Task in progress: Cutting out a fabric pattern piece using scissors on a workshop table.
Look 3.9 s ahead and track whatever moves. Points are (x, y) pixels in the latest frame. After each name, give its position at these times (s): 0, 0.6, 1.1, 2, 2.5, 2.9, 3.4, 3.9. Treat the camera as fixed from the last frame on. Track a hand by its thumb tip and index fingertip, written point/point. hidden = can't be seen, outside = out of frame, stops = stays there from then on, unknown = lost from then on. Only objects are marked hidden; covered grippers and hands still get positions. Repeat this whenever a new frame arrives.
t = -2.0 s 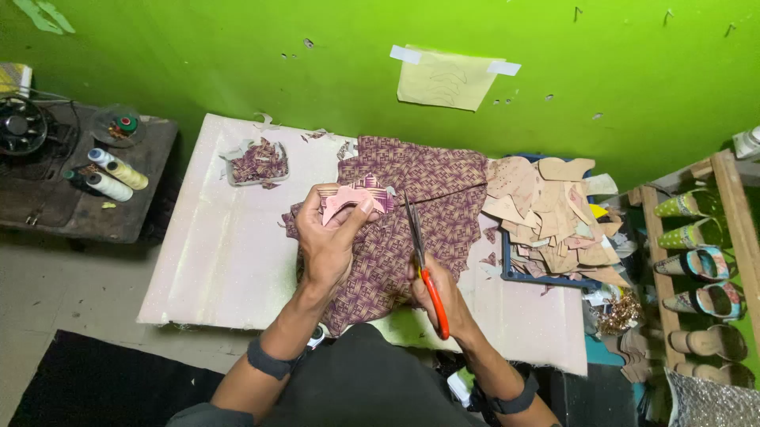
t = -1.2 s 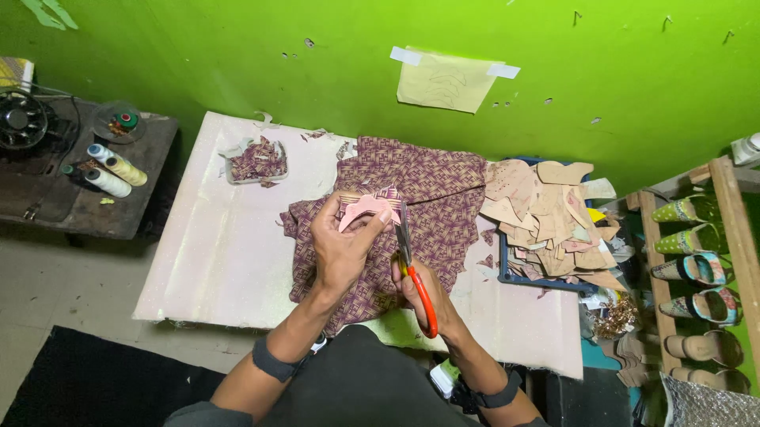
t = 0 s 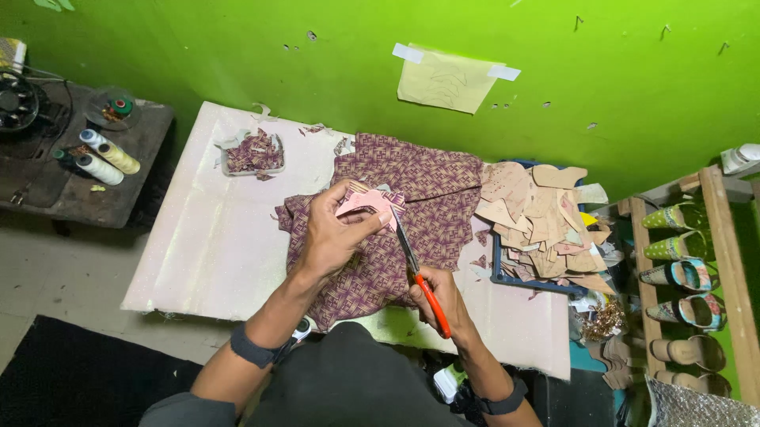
scissors with orange and yellow handles: (416, 272) (408, 268) (404, 263) (436, 237) (409, 267) (398, 267) (404, 270) (404, 270)
pink pattern template: (368, 200) (367, 208) (367, 207) (381, 234) (366, 217) stops
small purple patterned fabric piece: (385, 196) (387, 203) (377, 198) (386, 225) (369, 202) stops
left hand: (386, 213)/(379, 198) (385, 224)/(377, 207) (383, 221)/(375, 202) (385, 242)/(389, 233) (370, 223)/(372, 211) (371, 223)/(373, 210) (373, 225)/(365, 204) (375, 227)/(366, 206)
right hand: (410, 288)/(418, 294) (403, 292)/(408, 283) (405, 289)/(403, 291) (398, 246)/(417, 246) (408, 287)/(393, 282) (400, 289)/(388, 284) (404, 296)/(404, 292) (400, 297)/(405, 290)

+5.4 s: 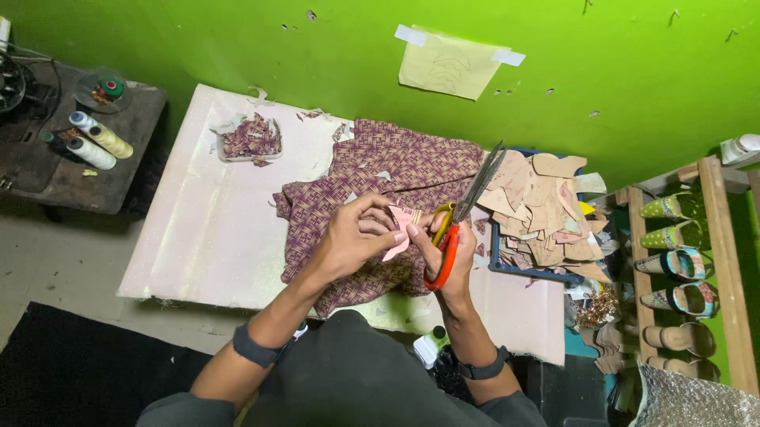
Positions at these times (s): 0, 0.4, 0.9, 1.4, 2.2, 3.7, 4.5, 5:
scissors with orange and yellow handles: (457, 218) (456, 220) (444, 238) (417, 261) (416, 259) (448, 236) (410, 255) (412, 253)
pink pattern template: (400, 230) (398, 231) (388, 219) (392, 224) (393, 224) (395, 231) (394, 218) (392, 217)
left hand: (400, 237)/(392, 209) (398, 228)/(391, 213) (389, 216)/(384, 204) (392, 220)/(386, 210) (394, 220)/(386, 204) (392, 226)/(393, 216) (391, 214)/(391, 199) (389, 213)/(389, 200)
right hand: (412, 229)/(433, 229) (412, 234)/(432, 233) (413, 250)/(426, 254) (421, 289)/(408, 278) (415, 286)/(409, 278) (412, 245)/(429, 244) (412, 273)/(397, 272) (412, 276)/(409, 279)

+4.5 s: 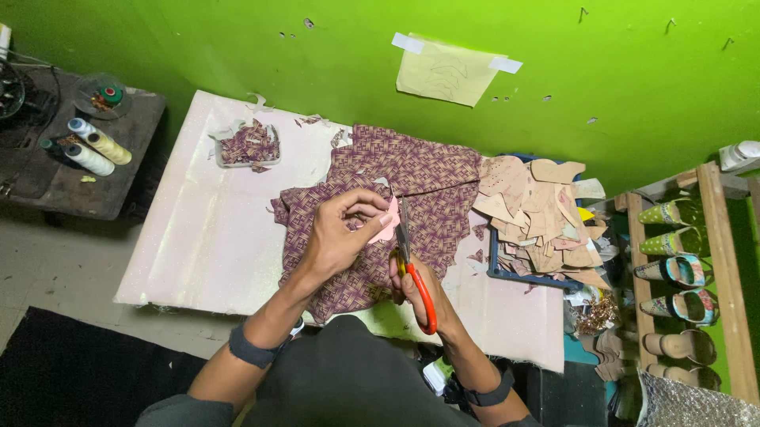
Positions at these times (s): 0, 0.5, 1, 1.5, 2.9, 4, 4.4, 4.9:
scissors with orange and yellow handles: (406, 260) (408, 258) (412, 261) (410, 256) (410, 268) (424, 278) (429, 289) (429, 289)
pink pattern template: (389, 223) (387, 222) (387, 223) (396, 222) (359, 241) (424, 266) (435, 266) (438, 264)
small purple patterned fabric piece: hidden hidden hidden hidden hidden (411, 272) (425, 273) (426, 272)
left hand: (386, 219)/(386, 204) (385, 218)/(385, 205) (385, 218)/(385, 203) (392, 221)/(393, 206) (358, 236)/(359, 224) (421, 261)/(419, 260) (435, 265)/(430, 263) (431, 264)/(431, 242)
right hand: (408, 278)/(394, 277) (408, 281)/(405, 284) (409, 281)/(411, 285) (409, 274)/(400, 280) (393, 276)/(410, 282) (426, 294)/(436, 291) (437, 269)/(437, 258) (439, 268)/(440, 262)

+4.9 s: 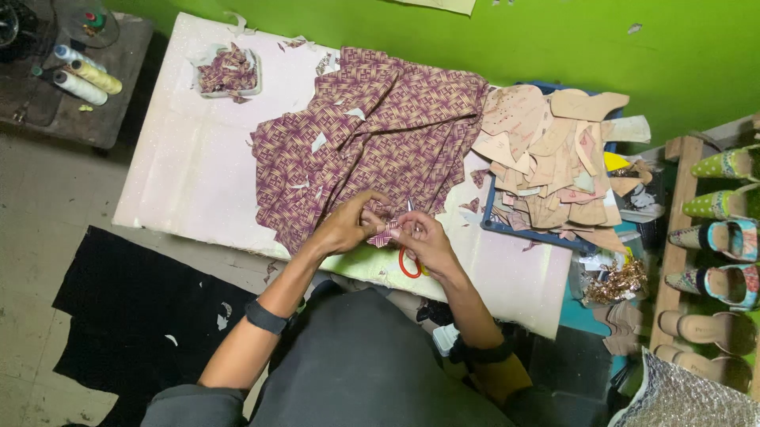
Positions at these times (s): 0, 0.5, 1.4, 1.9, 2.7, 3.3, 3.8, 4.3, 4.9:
scissors with orange and yellow handles: (412, 249) (412, 249) (412, 249) (412, 249) (412, 249) (408, 240) (433, 246) (423, 270) (423, 270)
pink pattern template: (393, 228) (328, 206) (223, 96) (228, 84) (370, 234) hidden hidden hidden hidden
small purple patterned fabric piece: (381, 236) (308, 204) (208, 103) (217, 76) stops
large purple patterned fabric: (366, 142) (366, 142) (366, 142) (366, 142) (366, 142) (366, 142) (364, 147) (361, 143) (349, 153)
left hand: (382, 228)/(387, 203) (276, 183)/(285, 181) (185, 94)/(184, 86) (187, 85)/(174, 62) (290, 209)/(292, 204) (343, 240)/(345, 230) (342, 215)/(341, 213) (333, 176)/(332, 185) (294, 228)/(299, 166)
right hand: (394, 232)/(397, 225) (320, 206)/(324, 204) (208, 98)/(214, 97) (215, 84)/(223, 82) (360, 229)/(359, 234) (389, 257)/(423, 249) (408, 257)/(445, 261) (381, 232)/(387, 231) (407, 109)/(400, 122)

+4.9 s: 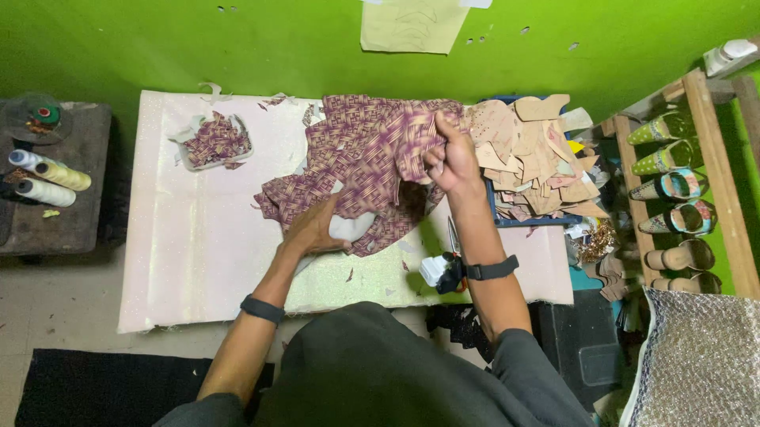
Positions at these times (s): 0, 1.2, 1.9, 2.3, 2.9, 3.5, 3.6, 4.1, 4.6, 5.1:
pink pattern template: hidden hidden hidden (479, 232) (432, 195) (416, 195) (416, 194) (411, 185) (414, 188) (416, 191)
large purple patterned fabric: (368, 172) (351, 164) (353, 167) (356, 164) (358, 153) stops
left hand: (347, 246)/(339, 188) (364, 231)/(367, 256) (394, 222)/(399, 212) (405, 215)/(411, 204) (392, 198)/(398, 189) (394, 192)/(403, 187) (406, 192)/(409, 186) (403, 189)/(387, 176) (404, 188)/(393, 178) (406, 190)/(397, 179)
right hand: (443, 113)/(438, 126) (454, 182)/(454, 191) (440, 216)/(439, 211) (473, 202)/(449, 210) (440, 195)/(440, 186) (429, 192)/(427, 184) (426, 193)/(426, 185) (423, 209)/(410, 199) (428, 181)/(426, 177) (427, 179)/(426, 177)

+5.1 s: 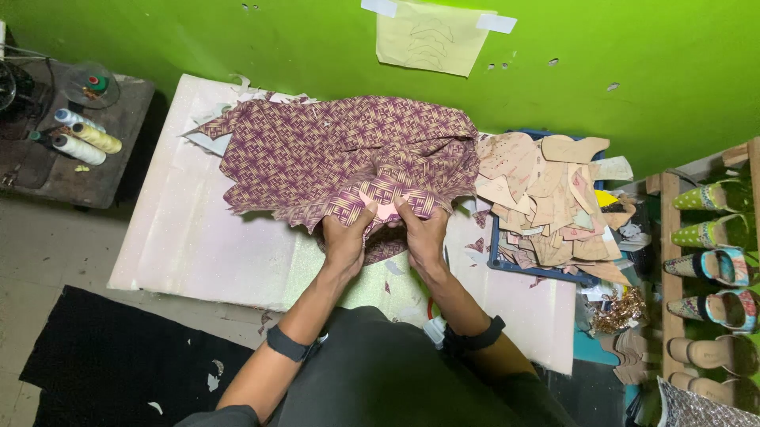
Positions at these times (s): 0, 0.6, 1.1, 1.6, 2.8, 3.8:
scissors with orange and yellow handles: (430, 306) (430, 306) (430, 306) (430, 306) (455, 282) (449, 283)
pink pattern template: (385, 210) (385, 212) (383, 212) (382, 211) (374, 203) (360, 208)
left hand: (372, 206)/(368, 194) (372, 209)/(373, 202) (376, 211)/(375, 212) (381, 215)/(385, 212) (378, 209)/(378, 209) (367, 214)/(367, 215)
right hand: (398, 199)/(398, 196) (401, 198)/(396, 196) (399, 199)/(394, 202) (400, 200)/(396, 200) (447, 272)/(453, 262) (442, 298)/(464, 303)

